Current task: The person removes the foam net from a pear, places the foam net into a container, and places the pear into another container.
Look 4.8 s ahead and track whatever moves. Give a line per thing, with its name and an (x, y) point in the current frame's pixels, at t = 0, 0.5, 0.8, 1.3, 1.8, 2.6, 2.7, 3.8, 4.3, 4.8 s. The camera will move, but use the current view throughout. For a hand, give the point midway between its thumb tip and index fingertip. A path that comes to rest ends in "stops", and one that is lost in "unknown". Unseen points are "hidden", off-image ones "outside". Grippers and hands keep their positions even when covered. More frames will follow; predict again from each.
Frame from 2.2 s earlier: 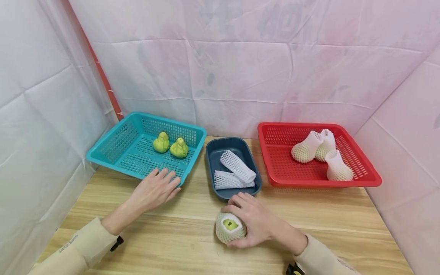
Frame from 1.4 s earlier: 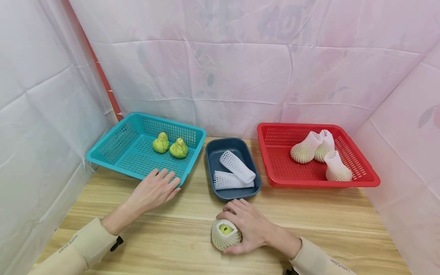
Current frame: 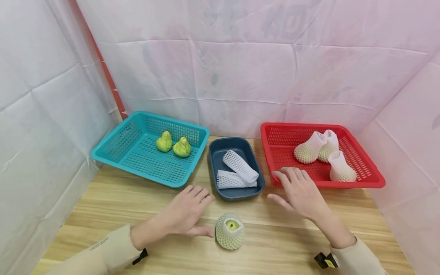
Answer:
white foam net: (230, 232) (230, 232) (230, 232) (232, 232) (234, 232) (234, 230) (234, 230) (237, 227) (236, 222) (229, 204)
left hand: (220, 220) (231, 238) (235, 236) (237, 236) (239, 236) (240, 233) (240, 232) (238, 226) (239, 222) (229, 204)
right hand: (280, 186) (304, 180) (307, 181) stops

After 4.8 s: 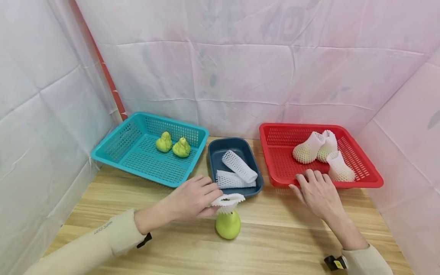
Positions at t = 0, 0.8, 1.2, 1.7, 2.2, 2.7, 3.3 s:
white foam net: (227, 203) (234, 181) (236, 181) (241, 176) (239, 176) (232, 173) (232, 173)
left hand: (227, 203) (228, 175) (236, 170) (241, 169) (239, 177) (238, 188) (233, 221)

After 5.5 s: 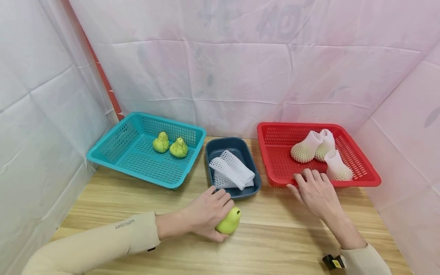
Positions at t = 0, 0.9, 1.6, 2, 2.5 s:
smooth green pear: (229, 221) (205, 172) (176, 135) (158, 128) (152, 128)
left hand: (236, 224) (210, 175) (179, 137) (162, 130) (156, 129)

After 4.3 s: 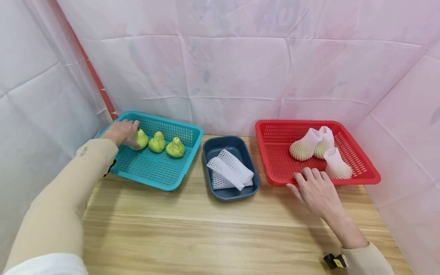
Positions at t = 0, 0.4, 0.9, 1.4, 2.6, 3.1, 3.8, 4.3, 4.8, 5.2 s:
bumpy green pear: (338, 169) (338, 169) (338, 169) (338, 169) (338, 169) (338, 169) (336, 168) (334, 167) (332, 162) (325, 157)
white foam net: (337, 164) (337, 164) (337, 164) (337, 164) (337, 164) (337, 164) (334, 162) (331, 163) (330, 159) (327, 158)
left hand: (141, 135) (150, 134) (166, 151) (176, 172) (176, 187) stops
right hand: (303, 182) (303, 182) (303, 182) (303, 182) (346, 155) (349, 157) (348, 167) (344, 168) (343, 160) (341, 161)

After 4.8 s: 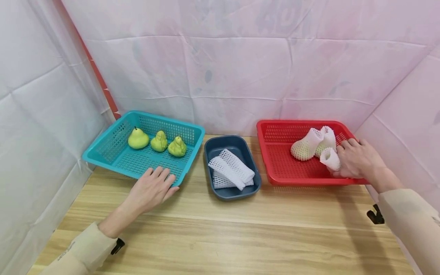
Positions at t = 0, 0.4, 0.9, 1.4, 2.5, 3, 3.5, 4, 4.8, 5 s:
bumpy green pear: (333, 162) (326, 157) (315, 157) (303, 164) (261, 203) (239, 221) (228, 226) (226, 228) (230, 224) (230, 224)
white foam net: (331, 159) (327, 158) (317, 159) (303, 164) (257, 202) (238, 221) (227, 226) (225, 229) (227, 225) (227, 225)
right hand: (345, 161) (343, 161) (331, 160) (317, 165) (266, 202) (245, 225) (234, 231) (231, 236) (241, 223) (253, 209)

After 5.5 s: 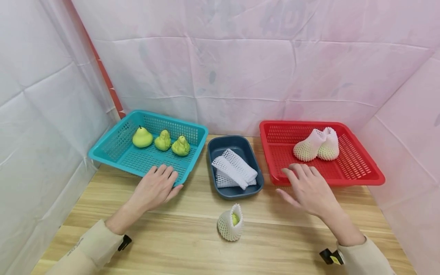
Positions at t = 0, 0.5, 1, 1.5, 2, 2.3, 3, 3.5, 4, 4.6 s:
left hand: (182, 184) (194, 187) (226, 220) (236, 228) (237, 233) (239, 233) (239, 229) (239, 228) stops
right hand: (290, 181) (307, 179) (308, 182) stops

